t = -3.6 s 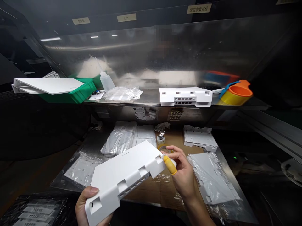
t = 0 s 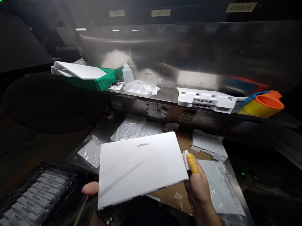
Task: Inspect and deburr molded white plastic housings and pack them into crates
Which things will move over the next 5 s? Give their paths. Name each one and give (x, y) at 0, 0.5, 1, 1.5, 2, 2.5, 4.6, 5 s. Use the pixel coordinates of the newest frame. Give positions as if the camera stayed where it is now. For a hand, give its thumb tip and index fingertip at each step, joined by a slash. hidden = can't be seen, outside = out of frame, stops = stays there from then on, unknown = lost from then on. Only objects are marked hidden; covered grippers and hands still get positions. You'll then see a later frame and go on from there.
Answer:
white plastic housing: (142, 168) (145, 171) (154, 170) (155, 165) (158, 166) (153, 155) (140, 171) (139, 174)
small white wipe: (186, 158) (185, 157) (191, 159) (196, 160) (196, 162) (192, 159) (181, 141) (177, 144)
right hand: (188, 156)/(183, 152) (185, 159)/(183, 154) (187, 164)/(188, 157) (202, 157)/(189, 159) (200, 157)/(189, 165) (192, 167)/(192, 160) (191, 147)/(186, 141) (186, 150)/(180, 145)

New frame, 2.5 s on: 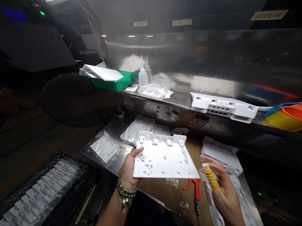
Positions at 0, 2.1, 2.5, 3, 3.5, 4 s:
white plastic housing: (164, 157) (149, 171) (149, 174) (155, 175) (146, 176) (153, 186)
small white wipe: (205, 166) (193, 147) (188, 149) (169, 157) (182, 155) (179, 154)
left hand: (146, 149)/(155, 148) (129, 169)/(129, 148) (132, 173)/(128, 147) (159, 178)/(158, 156) (145, 174)/(139, 152) (140, 174)/(145, 164)
right hand: (205, 174)/(204, 168) (205, 153)/(200, 147) (198, 156)/(192, 150) (175, 163)/(171, 158) (181, 155)/(180, 154) (180, 179)/(173, 178)

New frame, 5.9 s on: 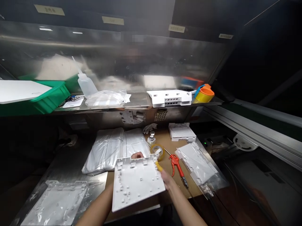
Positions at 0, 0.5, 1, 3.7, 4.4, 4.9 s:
white plastic housing: (137, 182) (147, 181) (157, 181) hidden hidden hidden
white plastic housing: hidden hidden hidden hidden outside (223, 148)

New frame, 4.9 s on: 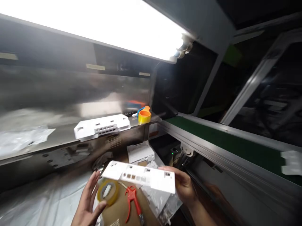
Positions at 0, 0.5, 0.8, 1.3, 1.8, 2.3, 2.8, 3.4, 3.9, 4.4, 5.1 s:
white plastic housing: (141, 176) outside outside outside outside outside outside outside outside outside outside
left hand: (101, 199)/(93, 176) outside outside outside outside outside outside outside outside outside outside
right hand: (170, 178)/(166, 171) (121, 210)/(114, 200) (116, 211)/(109, 198) (115, 213)/(109, 201) (126, 214)/(117, 209) (128, 201)/(124, 190) (121, 225)/(119, 201) (124, 209)/(121, 192) (127, 207)/(122, 201) (120, 221)/(111, 219) (106, 194)/(104, 194)

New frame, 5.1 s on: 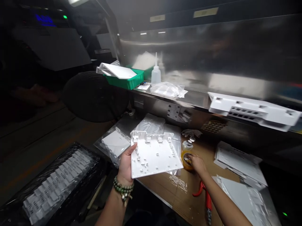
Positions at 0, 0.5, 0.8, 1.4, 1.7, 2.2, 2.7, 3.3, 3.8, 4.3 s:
white plastic housing: (155, 154) (153, 155) (153, 151) (158, 151) (165, 149) (166, 152) (159, 155) (160, 166) (164, 174) (173, 170)
small white wipe: (188, 158) (191, 142) (188, 141) (180, 140) (151, 173) (159, 179) (202, 170) (212, 155) (201, 152) (184, 163)
left hand: (140, 144)/(153, 138) (143, 145)/(150, 144) (144, 142)/(153, 142) (150, 140)/(150, 134) (158, 141)/(149, 131) (158, 143)/(150, 132) (135, 142)/(148, 134) (136, 151)/(144, 138) (146, 161)/(145, 142) (178, 173)/(175, 159)
right hand: (188, 159)/(186, 157) (195, 145)/(192, 143) (190, 143)/(191, 143) (184, 143)/(182, 143) (159, 181)/(154, 175) (163, 181)/(161, 178) (209, 175)/(206, 170) (217, 162)/(212, 158) (206, 156)/(203, 155) (187, 168)/(185, 164)

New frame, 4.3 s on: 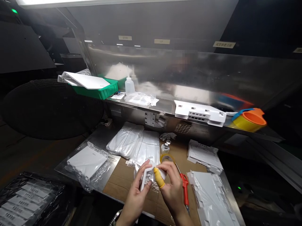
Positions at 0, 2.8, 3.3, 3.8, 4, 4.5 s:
white plastic housing: (147, 178) hidden hidden (178, 191) (195, 196) (193, 207)
small white wipe: (155, 168) (169, 164) (169, 164) hidden hidden hidden

